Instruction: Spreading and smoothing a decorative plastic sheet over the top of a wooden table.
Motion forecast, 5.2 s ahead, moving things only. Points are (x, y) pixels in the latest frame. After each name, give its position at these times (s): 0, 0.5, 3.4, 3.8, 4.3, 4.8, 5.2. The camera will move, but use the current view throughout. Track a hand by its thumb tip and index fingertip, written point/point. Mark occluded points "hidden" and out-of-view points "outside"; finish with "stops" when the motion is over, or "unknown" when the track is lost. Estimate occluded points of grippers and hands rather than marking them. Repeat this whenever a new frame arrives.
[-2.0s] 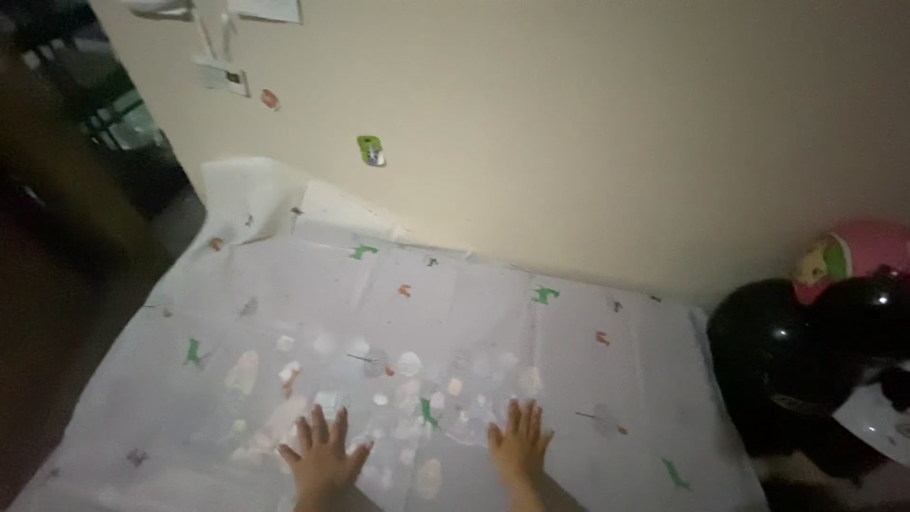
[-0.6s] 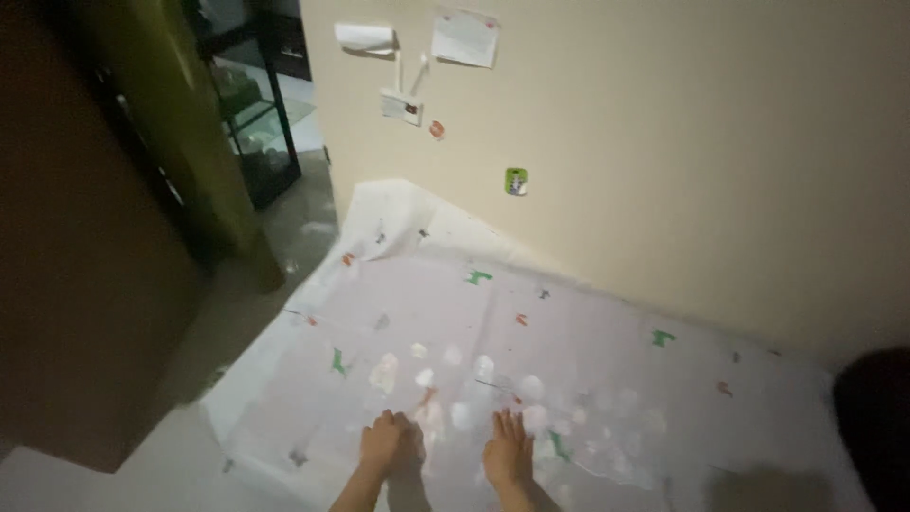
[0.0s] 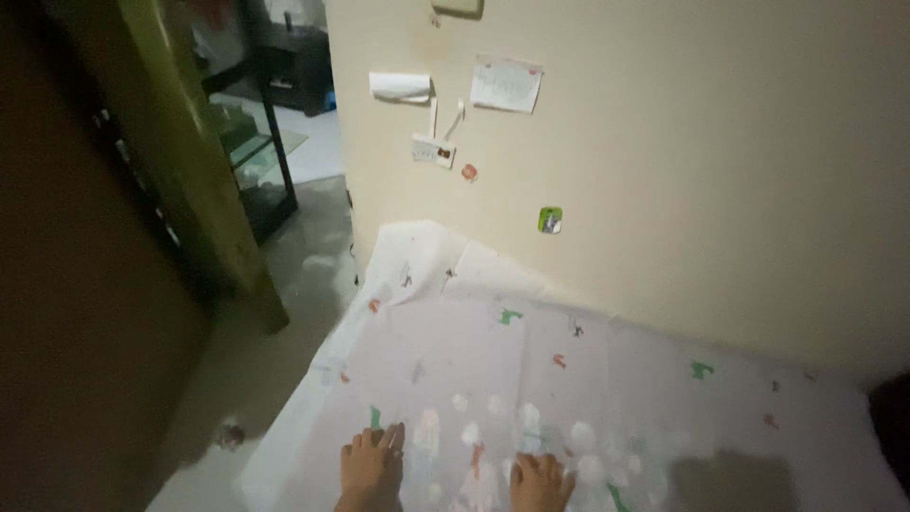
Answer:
white plastic sheet with animal prints: (563, 448) (561, 434) (543, 390) (548, 386) (548, 386) (544, 384) (540, 384)
left hand: (394, 459)/(395, 427) (393, 385)/(384, 372) (378, 343)/(413, 330) (434, 317)/(457, 303) (447, 307)/(459, 296) (439, 307)/(453, 291) (429, 300)/(437, 299)
right hand: (514, 471)/(522, 458) (471, 427)/(481, 413) (439, 378)/(463, 393) (439, 361)/(462, 375) stops

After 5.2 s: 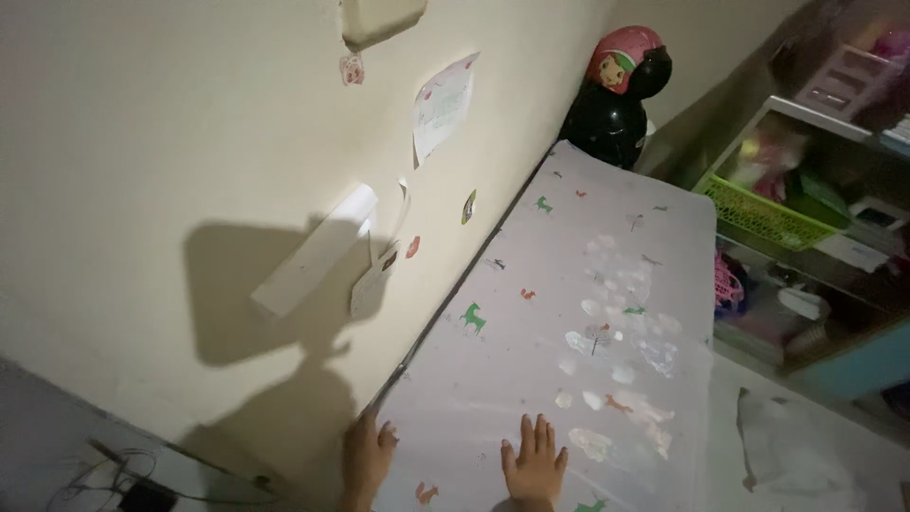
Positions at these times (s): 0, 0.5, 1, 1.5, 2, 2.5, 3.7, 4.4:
white plastic sheet with animal prints: (593, 329) (595, 329) (584, 325) (573, 324) (597, 327) (593, 316) (583, 323) (600, 332)
left hand: (389, 426)/(379, 413) (373, 445)/(368, 420) (350, 477)/(353, 438) (343, 459)/(332, 455) (349, 460)/(354, 453) (355, 453)/(355, 440) (354, 446)/(349, 451) (418, 470)/(408, 439)
right hand: (504, 442)/(528, 415) (508, 439)/(531, 412) (475, 463)/(486, 429) (461, 474)/(475, 440) (498, 501)/(514, 468) unknown

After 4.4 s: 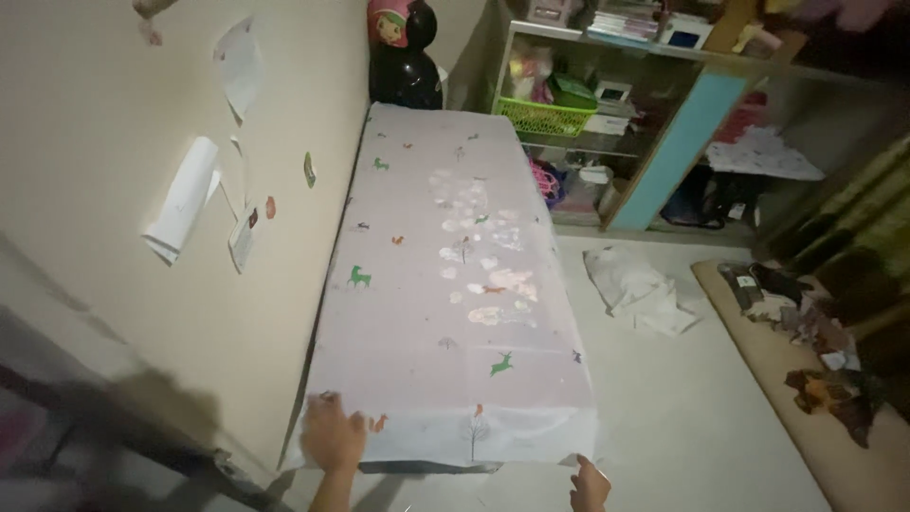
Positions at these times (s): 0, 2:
left hand: (361, 413)/(341, 394) (310, 470)/(313, 476)
right hand: (582, 454)/(579, 453) (454, 401)/(461, 384)

